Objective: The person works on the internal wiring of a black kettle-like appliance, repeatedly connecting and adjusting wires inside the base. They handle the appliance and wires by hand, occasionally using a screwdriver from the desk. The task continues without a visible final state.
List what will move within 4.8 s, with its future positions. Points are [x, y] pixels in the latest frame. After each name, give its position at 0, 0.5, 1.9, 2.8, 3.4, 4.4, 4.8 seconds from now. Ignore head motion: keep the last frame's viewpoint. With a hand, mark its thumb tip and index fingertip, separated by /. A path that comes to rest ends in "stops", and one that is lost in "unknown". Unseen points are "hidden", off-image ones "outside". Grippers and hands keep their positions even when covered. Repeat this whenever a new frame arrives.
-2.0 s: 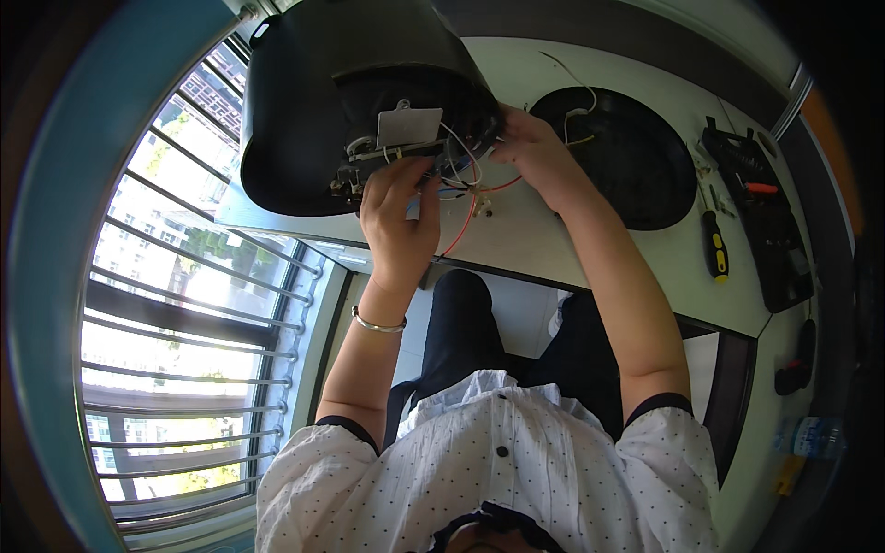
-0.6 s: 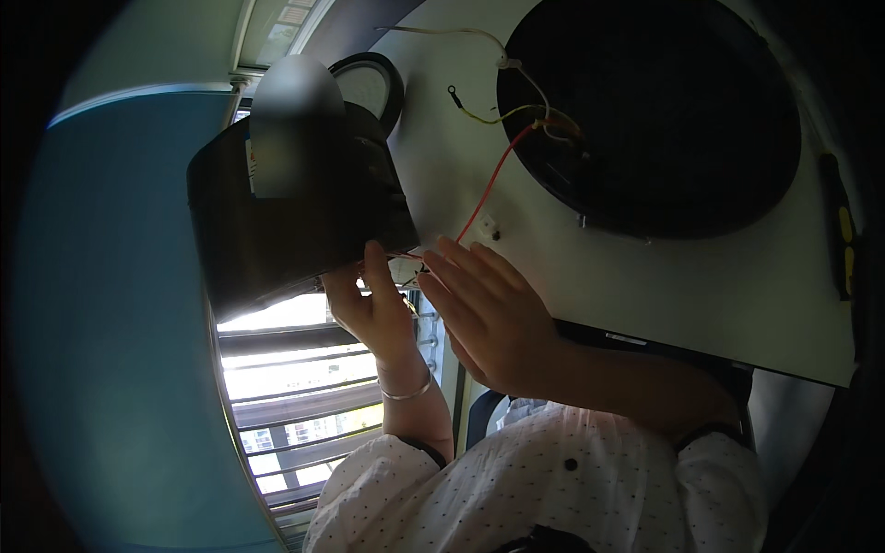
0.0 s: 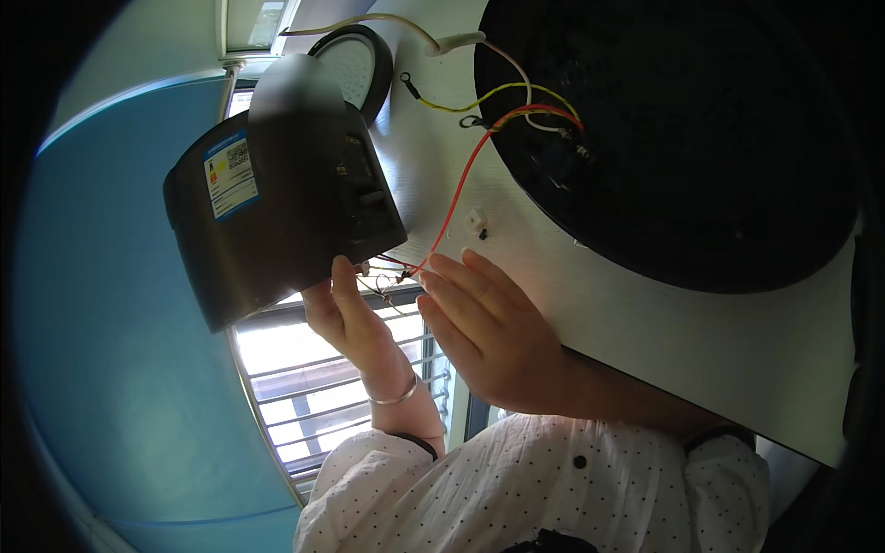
black cooker body: [283, 207] [279, 208] [310, 215] [318, 197] stops
bundle of colored wires with metal contacts: [402, 275] [402, 275] [402, 275] [393, 269] [427, 235] [450, 194] [449, 206]
left hand: [337, 259]/[336, 246] [358, 253]/[359, 247] [356, 234]/[356, 227] [361, 281]/[332, 292] [435, 231]/[428, 222] [475, 234]/[465, 186] [486, 248]/[463, 189]
right hand: [442, 329]/[431, 303] [467, 321]/[451, 296] [368, 192]/[345, 169] [438, 245]/[424, 228] [473, 228]/[466, 205] unknown

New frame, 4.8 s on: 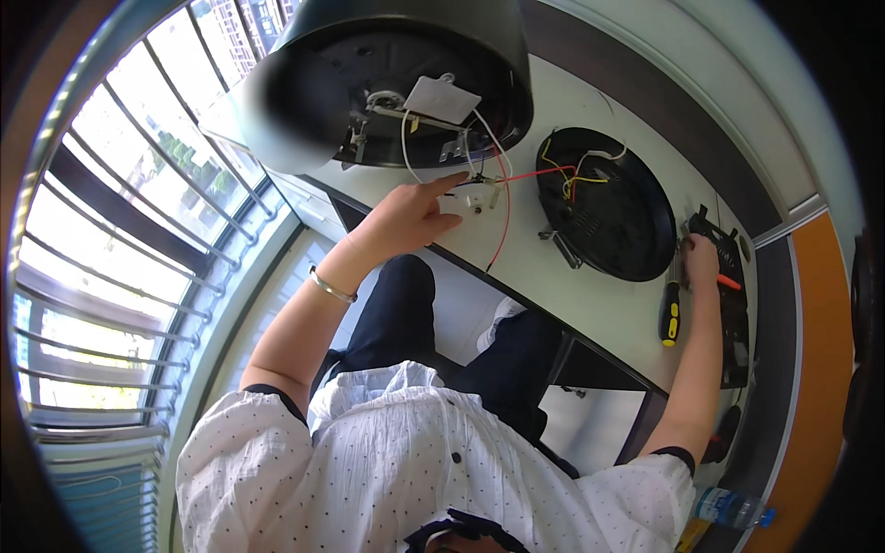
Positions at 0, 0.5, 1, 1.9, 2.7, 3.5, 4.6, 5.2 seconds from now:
bundle of colored wires with metal contacts: [478, 180] [483, 181] [481, 180] [463, 148] [463, 142] [469, 163] [470, 165] [471, 144]
left hand: [453, 223]/[463, 176] [459, 213]/[464, 160] [468, 195]/[455, 158] [446, 160]/[451, 142] [447, 143]/[460, 147] [458, 132]/[464, 156] [463, 135]/[458, 138] [460, 135]/[439, 126]
right hand: [688, 239]/[687, 237] [695, 239]/[692, 233] [727, 234]/[732, 219] [457, 170]/[452, 150] [462, 148]/[466, 131] [471, 110]/[469, 123] [481, 108]/[484, 122] [477, 141]/[475, 135]

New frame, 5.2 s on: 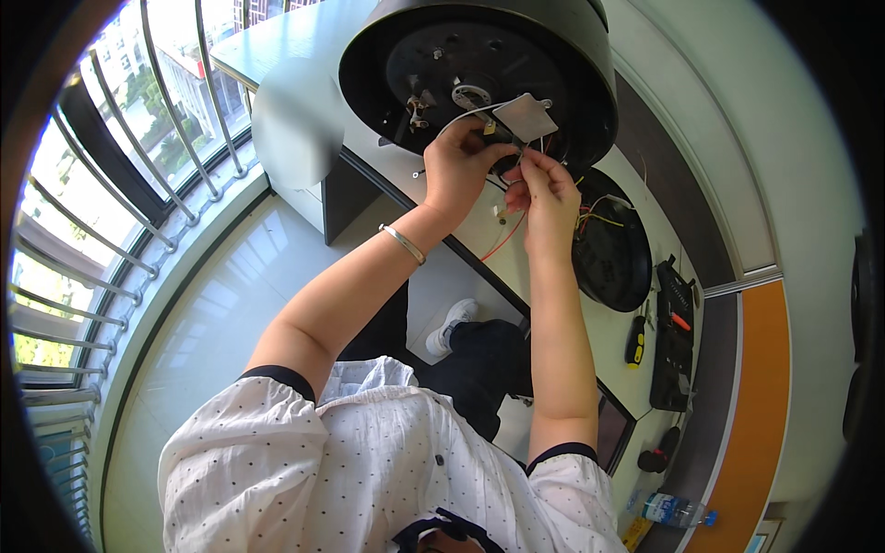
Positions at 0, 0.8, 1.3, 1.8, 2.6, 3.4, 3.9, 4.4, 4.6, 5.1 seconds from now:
bundle of colored wires with metal contacts: [514, 160] [508, 165] [511, 156] [510, 166] [512, 159] [540, 164] [531, 143] [499, 156] [492, 161] [485, 162]
left hand: [509, 149]/[488, 133] [502, 142]/[491, 139] [498, 137]/[491, 134] [495, 137]/[489, 134] [496, 139]/[494, 130] [508, 145]/[501, 139] [498, 140]/[487, 141] stops
right hand: [526, 161]/[522, 153] [490, 187]/[501, 156] [490, 186]/[507, 153] [490, 192]/[504, 177] [510, 178]/[517, 179] [572, 167]/[555, 165] [544, 141]/[534, 119] [481, 161]/[474, 161] [464, 173]/[498, 156] [472, 177]/[480, 158]

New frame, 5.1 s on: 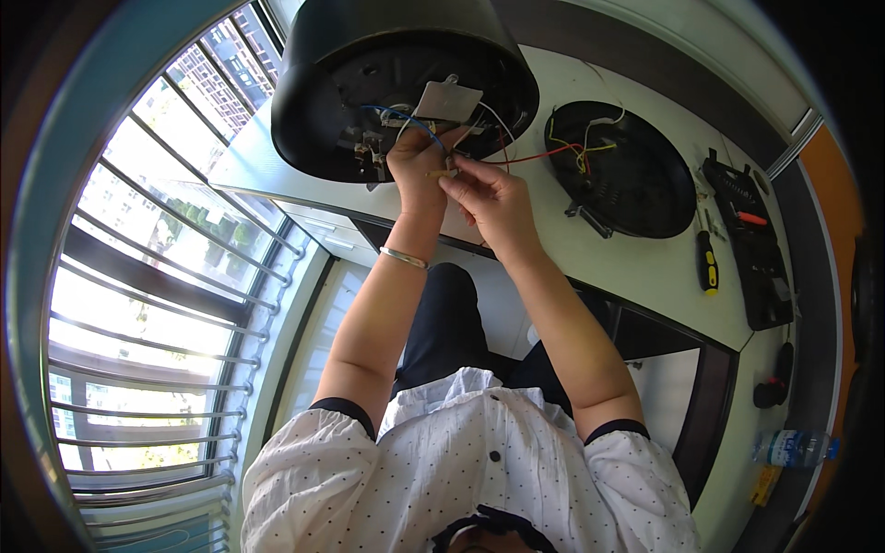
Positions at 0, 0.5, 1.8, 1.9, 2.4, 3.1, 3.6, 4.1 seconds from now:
bundle of colored wires with metal contacts: [451, 160] [461, 161] [513, 157] [514, 158] [513, 155] [518, 158] [509, 148] [502, 142]
right hand: [445, 180]/[447, 158] [454, 181]/[461, 155] [536, 176]/[536, 170] [537, 172]/[539, 165] [526, 163]/[533, 160] [525, 190]/[530, 181] [498, 164]/[509, 168] [492, 172]/[502, 171]

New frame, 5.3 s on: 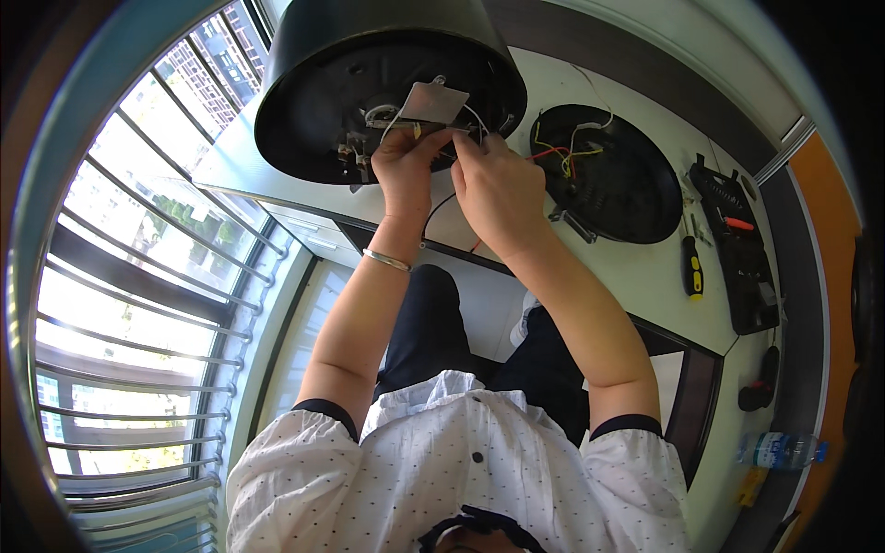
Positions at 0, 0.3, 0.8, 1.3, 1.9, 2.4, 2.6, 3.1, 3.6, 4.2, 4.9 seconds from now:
bundle of colored wires with metal contacts: [472, 145] [478, 160] [480, 160] [490, 142] [492, 152] [495, 151] [495, 154] [480, 156] [473, 153] stops
left hand: [444, 134]/[435, 135] [446, 134]/[436, 137] [448, 132]/[435, 137] [448, 135]/[437, 135] [454, 133]/[443, 135] [452, 134]/[440, 137] [454, 131]/[441, 129] [436, 155]/[433, 150] [446, 171]/[441, 169] [453, 167]/[448, 163] [461, 166]/[469, 149]
right hand: [464, 162]/[460, 133] [468, 202]/[458, 183] [482, 201]/[479, 198] [494, 165]/[501, 158] [494, 165]/[503, 162] [494, 148]/[507, 156] [494, 129]/[496, 152] [497, 117]/[491, 137] [486, 130]/[476, 138] [472, 185]/[464, 157] [481, 164]/[481, 147]

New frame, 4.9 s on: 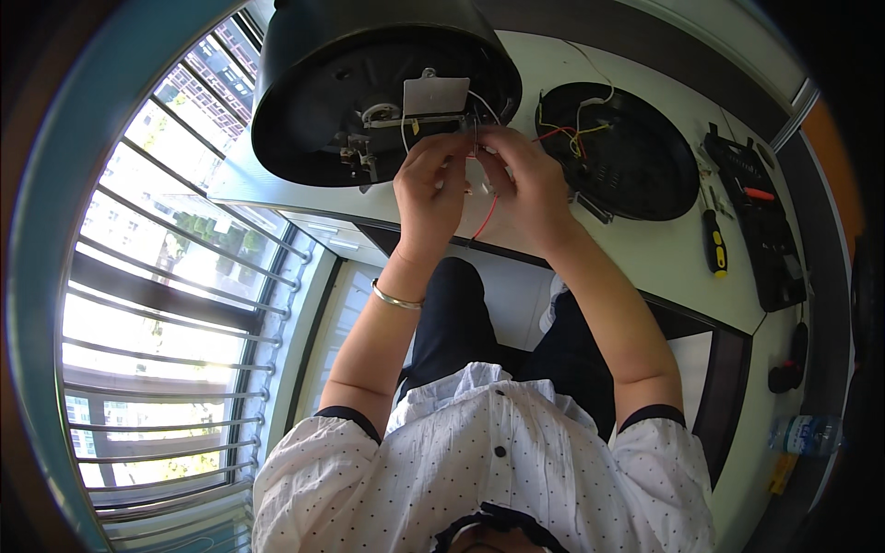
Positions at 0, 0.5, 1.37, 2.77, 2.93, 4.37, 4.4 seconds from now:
left hand: [466, 156]/[472, 139] [466, 148]/[455, 137] [449, 124]/[443, 139] [436, 118]/[431, 140] [438, 118]/[437, 139] [445, 135]/[435, 128] [445, 137]/[436, 130]
right hand: [486, 153]/[483, 136] [484, 147]/[473, 128] [480, 157]/[468, 140] [464, 173]/[469, 159] [469, 171]/[472, 154] [475, 141]/[474, 127] [475, 140]/[474, 127]

